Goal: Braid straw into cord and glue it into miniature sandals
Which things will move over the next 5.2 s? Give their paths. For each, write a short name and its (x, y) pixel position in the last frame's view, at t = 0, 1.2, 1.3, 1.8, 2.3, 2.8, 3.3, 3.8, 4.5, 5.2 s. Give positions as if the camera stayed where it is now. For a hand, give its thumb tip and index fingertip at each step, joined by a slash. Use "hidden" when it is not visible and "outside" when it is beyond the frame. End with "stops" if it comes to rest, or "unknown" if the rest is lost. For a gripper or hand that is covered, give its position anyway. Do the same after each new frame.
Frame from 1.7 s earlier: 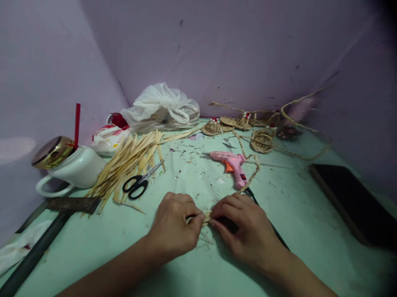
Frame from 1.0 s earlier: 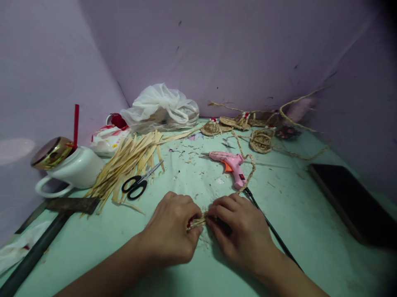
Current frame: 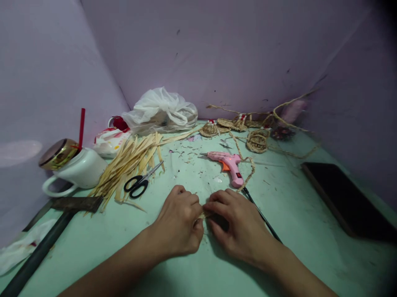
braided straw cord with coiled sole end: (204, 215) (194, 216) (194, 216) (194, 216) (204, 214) (205, 213) (203, 216) (208, 215) (184, 174) (226, 197)
left hand: (199, 220)/(198, 223) (190, 214)/(196, 216) (190, 216)/(196, 214) (193, 215)/(194, 210) (195, 223)/(195, 226) (197, 223)/(200, 224) (195, 221)/(198, 222) (197, 221)/(201, 220) (178, 182)/(181, 180) (199, 223)/(203, 213)
right hand: (212, 218)/(205, 216) (205, 218)/(196, 223) (205, 219)/(197, 222) (205, 221)/(197, 222) (217, 212)/(209, 209) (218, 211)/(210, 213) (212, 232)/(212, 235) (227, 196)/(232, 202) (231, 209)/(231, 206) (232, 190)/(226, 190)

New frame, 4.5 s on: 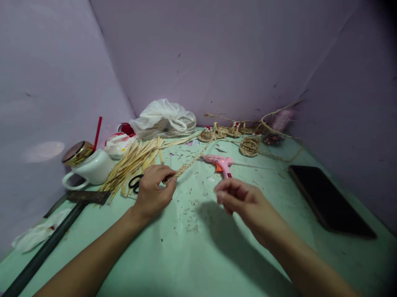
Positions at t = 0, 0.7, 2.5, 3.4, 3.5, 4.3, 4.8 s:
braided straw cord with coiled sole end: (180, 172) (213, 190) (221, 190) (213, 188) (210, 189) (205, 194) (205, 191)
left hand: (175, 178)/(177, 176) (191, 211)/(195, 204) (144, 235)/(127, 238) (201, 168)/(204, 169) (198, 170)/(202, 171) (165, 195)/(165, 187) (204, 193)/(204, 198)
right hand: (215, 197)/(216, 195) (216, 183)/(215, 185) (225, 174)/(221, 180) (214, 184)/(214, 182) (213, 186)/(213, 184) (206, 191)/(208, 188) (214, 183)/(208, 187)

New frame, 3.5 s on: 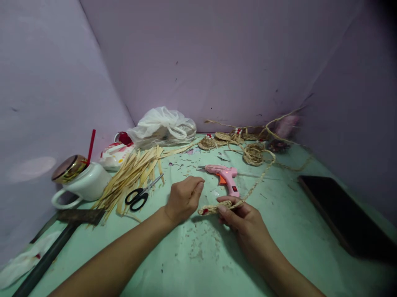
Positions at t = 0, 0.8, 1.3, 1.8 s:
braided straw cord with coiled sole end: (216, 208) (210, 216) (210, 211) (197, 198)
left hand: (201, 185)/(206, 185) (165, 218)/(165, 207) (208, 214)/(209, 218) (199, 202)/(197, 206)
right hand: (218, 205)/(218, 201) (212, 213)/(213, 206) (220, 203)/(213, 206) (233, 187)/(238, 186)

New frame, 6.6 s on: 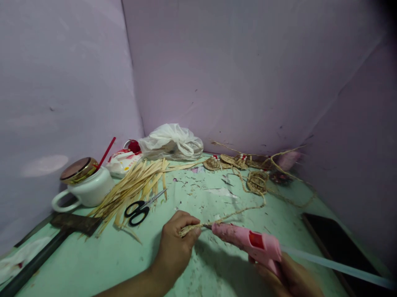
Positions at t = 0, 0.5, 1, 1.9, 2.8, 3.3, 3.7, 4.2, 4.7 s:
braided straw cord with coiled sole end: (194, 227) (192, 216) (186, 228) (199, 263) (200, 284) (195, 266) (196, 274) stops
left hand: (199, 227)/(203, 228) (194, 217)/(192, 219) (185, 228)/(182, 235) (198, 264)/(192, 275) (202, 289)/(201, 296) (198, 271)/(192, 266) (189, 276)/(192, 280) (189, 275)/(195, 282) (196, 273)/(201, 284)

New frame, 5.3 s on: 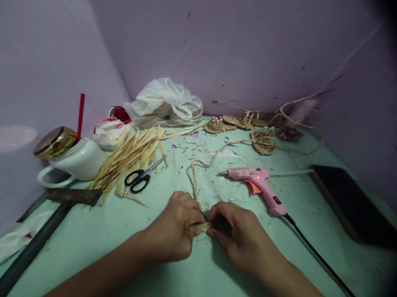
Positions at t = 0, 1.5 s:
right hand: (215, 229)/(211, 226) (212, 227)/(202, 230)

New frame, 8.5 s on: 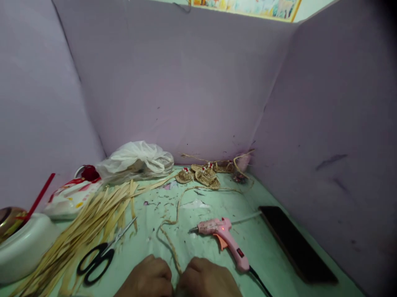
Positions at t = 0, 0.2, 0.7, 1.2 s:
braided straw cord with coiled sole end: (178, 271) outside outside outside
right hand: (184, 296)/(181, 286) outside/(176, 291) outside outside

